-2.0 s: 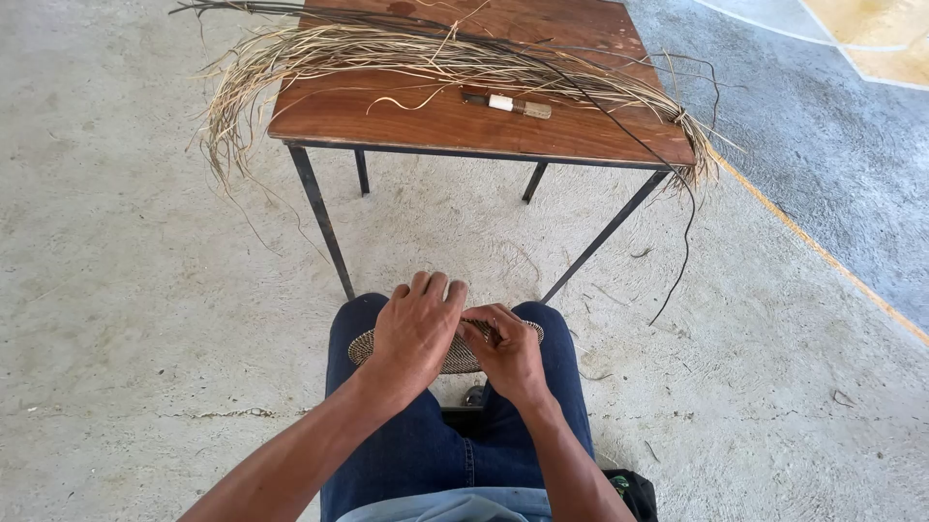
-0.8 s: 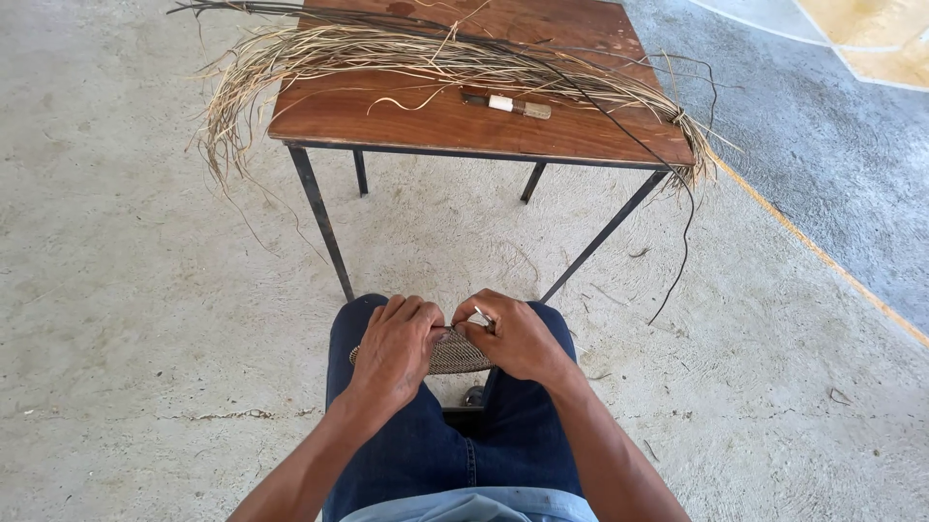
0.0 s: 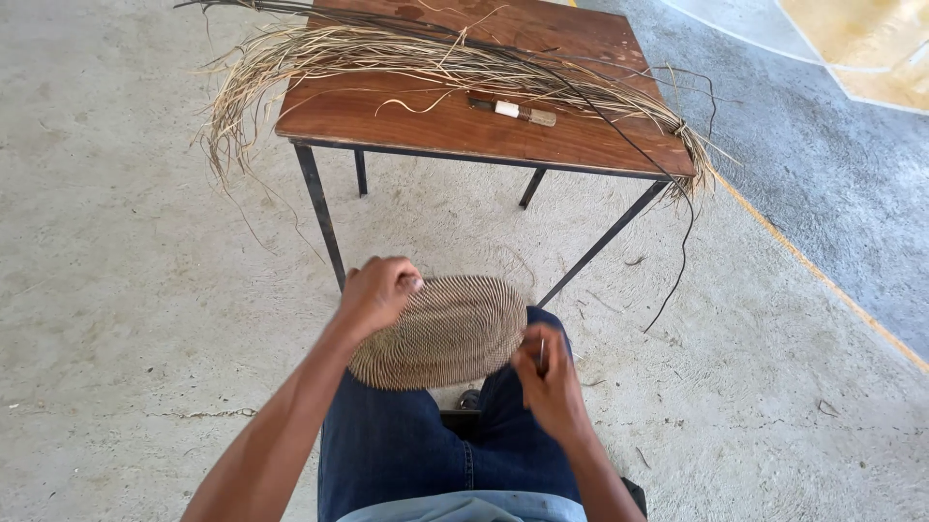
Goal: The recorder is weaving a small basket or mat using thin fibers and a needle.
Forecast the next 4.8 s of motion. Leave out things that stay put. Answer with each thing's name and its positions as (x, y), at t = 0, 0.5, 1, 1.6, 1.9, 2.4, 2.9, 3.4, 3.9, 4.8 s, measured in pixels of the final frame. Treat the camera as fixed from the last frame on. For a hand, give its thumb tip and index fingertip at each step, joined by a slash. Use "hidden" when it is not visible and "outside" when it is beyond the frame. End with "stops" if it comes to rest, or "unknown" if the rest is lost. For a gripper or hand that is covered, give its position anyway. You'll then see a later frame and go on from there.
oval woven mat: (437, 332) (446, 257) (451, 331) (454, 336) (454, 338) (465, 355) (470, 362) (476, 362) (463, 375) (446, 404)
blue-handled awl: (541, 355) (507, 400) (512, 391) (475, 389) (471, 392) (480, 410) (492, 421) (448, 412) (395, 425) (399, 474)
small knife with white-banded wooden handle: (511, 110) (511, 110) (511, 110) (511, 110) (511, 110) (511, 110) (511, 110) (511, 110) (512, 121) (564, 352)
left hand: (420, 282)/(418, 290) (382, 267)/(385, 269) (446, 316)/(441, 312) (451, 329)/(459, 314) (454, 329)/(460, 315) (478, 358)/(476, 341) (486, 380)/(483, 358) (446, 350)/(451, 345) (403, 358)/(417, 355) (406, 433)/(418, 417)
right hand: (519, 353)/(528, 335) (503, 405)/(504, 378) (489, 377)/(490, 351) (485, 347)/(468, 331) (481, 348)/(463, 333) (493, 373)/(478, 358) (502, 384)/(490, 376) (496, 392)/(484, 380) (525, 124)/(512, 106) (545, 351)/(539, 357)

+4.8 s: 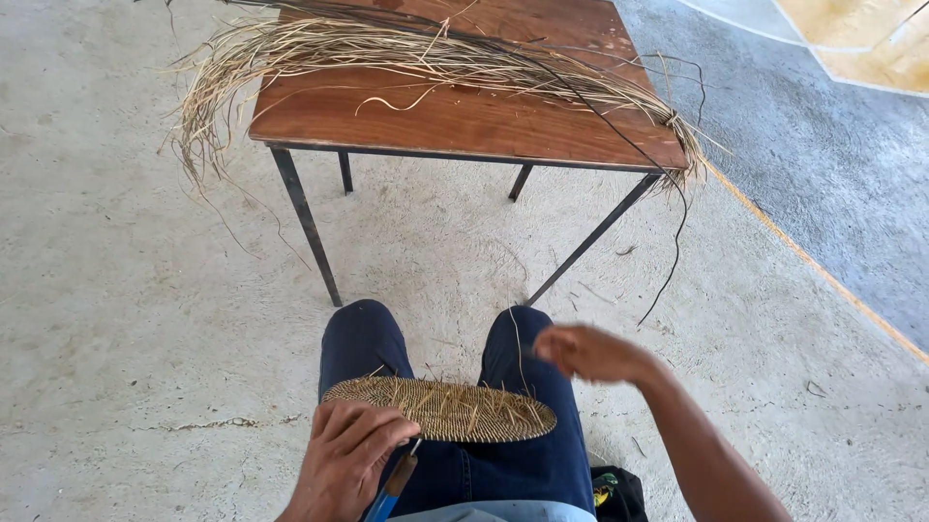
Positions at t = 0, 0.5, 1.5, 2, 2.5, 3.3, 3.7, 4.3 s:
oval woven mat: (440, 410) (440, 426) (454, 426) stops
blue-handled awl: (393, 487) (391, 512) (412, 502) stops
small knife with white-banded wooden handle: (559, 352) (548, 401) hidden hidden hidden hidden (605, 376) (687, 399)
thin pale fiber strand: (518, 345) (515, 350) (547, 364) (538, 384) (528, 346) (543, 359) (543, 359) (521, 314)
left hand: (400, 443)/(412, 426) (412, 481)/(417, 457) (515, 397)/(511, 393) (526, 415)/(520, 406) (512, 392)/(502, 391) (542, 368)/(533, 369) (542, 361)/(534, 364) (387, 249)/(389, 242)
right hand: (540, 351)/(534, 356) (532, 402)/(524, 402) (544, 399)/(531, 393) (542, 401)/(528, 390) (542, 403)/(526, 388) (565, 391)/(550, 374) (563, 363)/(551, 367) (647, 382)/(637, 384)

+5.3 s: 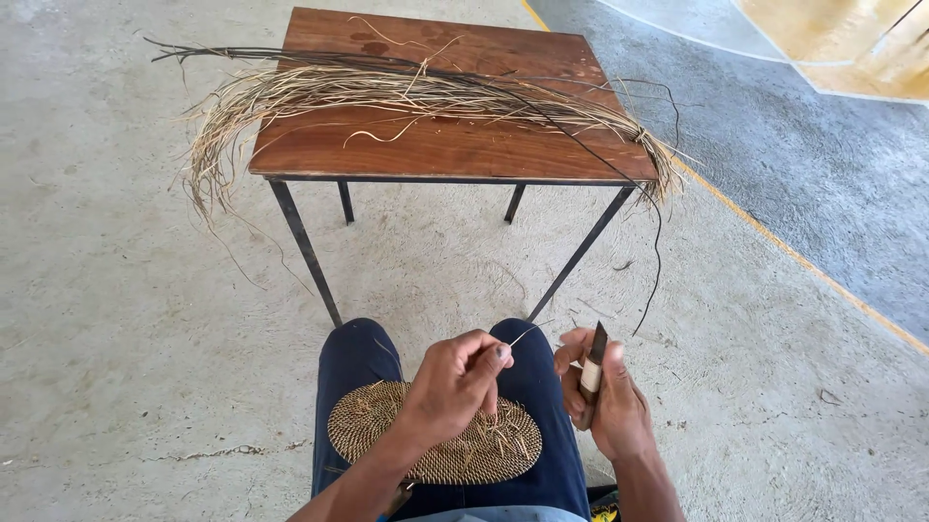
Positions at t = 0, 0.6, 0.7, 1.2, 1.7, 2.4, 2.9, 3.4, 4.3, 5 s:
small knife with white-banded wooden handle: (592, 374) (526, 355) (524, 355) (530, 355) (531, 361) (543, 374) (561, 387) (595, 362) (507, 236) (476, 142)
thin pale fiber strand: (518, 338) (511, 360) (511, 360) (507, 360) (503, 353) (515, 387) (505, 360) (491, 370) (442, 376) (447, 367)
left hand: (504, 351)/(509, 368) (501, 369)/(501, 384) (500, 371)/(500, 386) (494, 370)/(492, 382) (481, 360)/(488, 387) (487, 387)/(492, 419) (477, 375)/(483, 406) (463, 387)/(469, 419) (427, 384)/(438, 409) (435, 387)/(446, 411)
right hand: (623, 348)/(567, 340) (532, 357)/(527, 339) (531, 356)/(528, 340) (538, 355)/(534, 343) (537, 360)/(524, 336) (544, 371)/(545, 357) (556, 355)/(547, 327) (601, 325)/(575, 325) (498, 241)/(499, 223) (470, 146)/(472, 129)

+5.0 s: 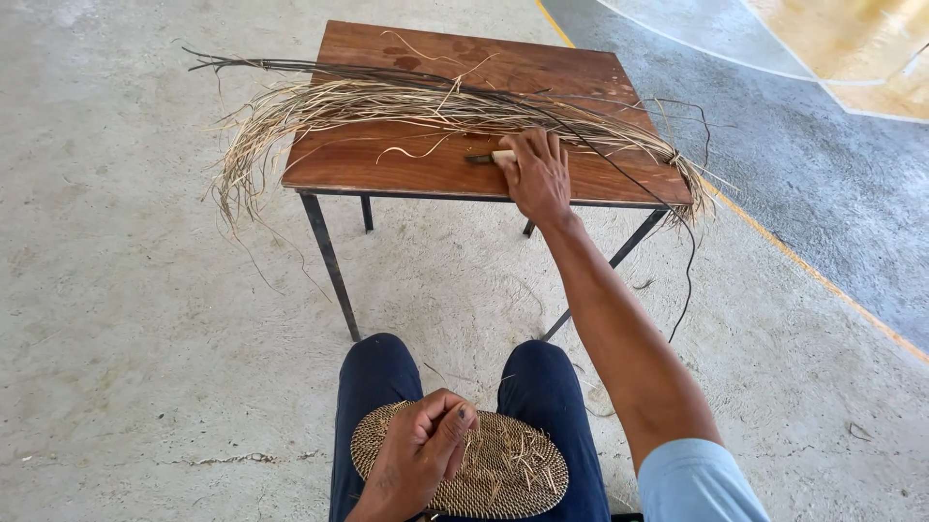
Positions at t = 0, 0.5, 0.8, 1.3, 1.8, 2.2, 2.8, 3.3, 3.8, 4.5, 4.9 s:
oval woven mat: (459, 460) (459, 460) (459, 460) (459, 460) (459, 460) (455, 442) (451, 394) (457, 385) (447, 379) (445, 389) (448, 397)
blue-handled awl: outside outside outside outside outside (405, 520) (442, 448) (464, 428) (453, 504) (521, 411) (520, 430)
thin pale fiber strand: (479, 385) (484, 378) (486, 374) (545, 366) (558, 284) (567, 227) (613, 179) (514, 240) (544, 257) (605, 210) (620, 223)
left hand: (466, 405)/(476, 430) (466, 397)/(473, 418) (483, 381)/(482, 391) (497, 376)/(495, 375) (385, 374)/(385, 379) (402, 497)/(428, 443) (453, 394)/(448, 381) (466, 371)/(459, 367) (454, 354)/(445, 353) (456, 377)/(448, 370) (464, 393)/(457, 385)
right hand: (501, 159)/(503, 143) (509, 156)/(500, 143) (483, 368)/(478, 360) (619, 369)/(609, 379) (804, 381)/(785, 389) (617, 404)/(603, 402) (549, 338)/(540, 339) (499, 400)/(491, 403) (443, 445)/(437, 454) (489, 353)/(480, 355) (491, 360)/(480, 367)

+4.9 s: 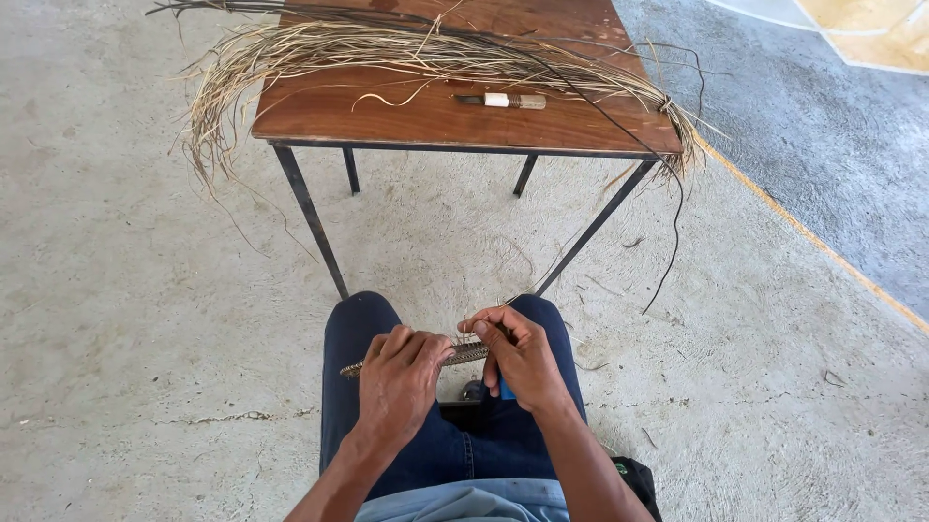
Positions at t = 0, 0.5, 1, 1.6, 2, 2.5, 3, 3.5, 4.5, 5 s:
blue-handled awl: (505, 386) (506, 390) (509, 392) (502, 372) (498, 359) (499, 351) hidden hidden hidden (541, 360)
thin pale fiber strand: (610, 183) (596, 155) (582, 128) (466, 233) (536, 276) (512, 254) (464, 306) (452, 348) (510, 404) (456, 408)
left hand: (452, 355)/(445, 347) (454, 363)/(447, 349) (455, 363)/(448, 349) (451, 356)/(445, 346) (437, 365)/(410, 363) (432, 340)/(448, 322) (435, 334)/(452, 322) (442, 328)/(435, 322) (444, 327)/(438, 327) (435, 357)/(455, 342)
right hand: (478, 323)/(468, 329) (473, 330)/(463, 333) (473, 334)/(462, 340) (470, 336)/(459, 344) (464, 348)/(461, 340) (466, 339)/(460, 332) (459, 350)/(467, 331) (543, 344)/(536, 344) (571, 441)/(569, 425) (515, 339)/(508, 317)

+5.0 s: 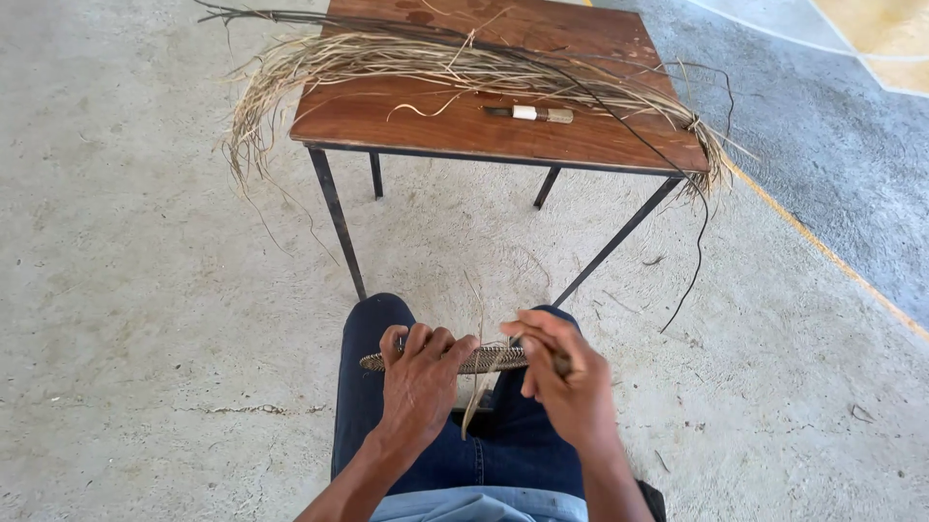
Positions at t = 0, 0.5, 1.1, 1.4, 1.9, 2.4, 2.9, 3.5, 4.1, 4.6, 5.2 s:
blue-handled awl: (560, 362) (539, 338) (535, 341) (527, 341) hidden hidden hidden (518, 269) hidden hidden (546, 376)
thin pale fiber strand: (473, 406) (514, 416) (516, 422) (513, 415) (538, 349) (521, 346) (548, 343) (483, 295) (474, 289) (468, 348) (472, 449)
left hand: (454, 355)/(475, 341) (449, 359)/(473, 342) (448, 362)/(472, 345) (449, 360)/(471, 342) (459, 340)/(469, 325) (451, 342)/(469, 326) (451, 344)/(468, 327) (457, 326)/(474, 315) (459, 322)/(477, 304) (462, 313)/(476, 297) (465, 330)/(463, 325)
right hand: (534, 341)/(528, 319) (505, 322)/(507, 315) (501, 326)/(500, 321) (491, 328)/(486, 324) (496, 347)/(493, 333) (484, 388)/(480, 381) (503, 389)/(500, 386) (491, 253)/(487, 257) (470, 332)/(472, 323) (476, 390)/(473, 394) (521, 334)/(521, 314)

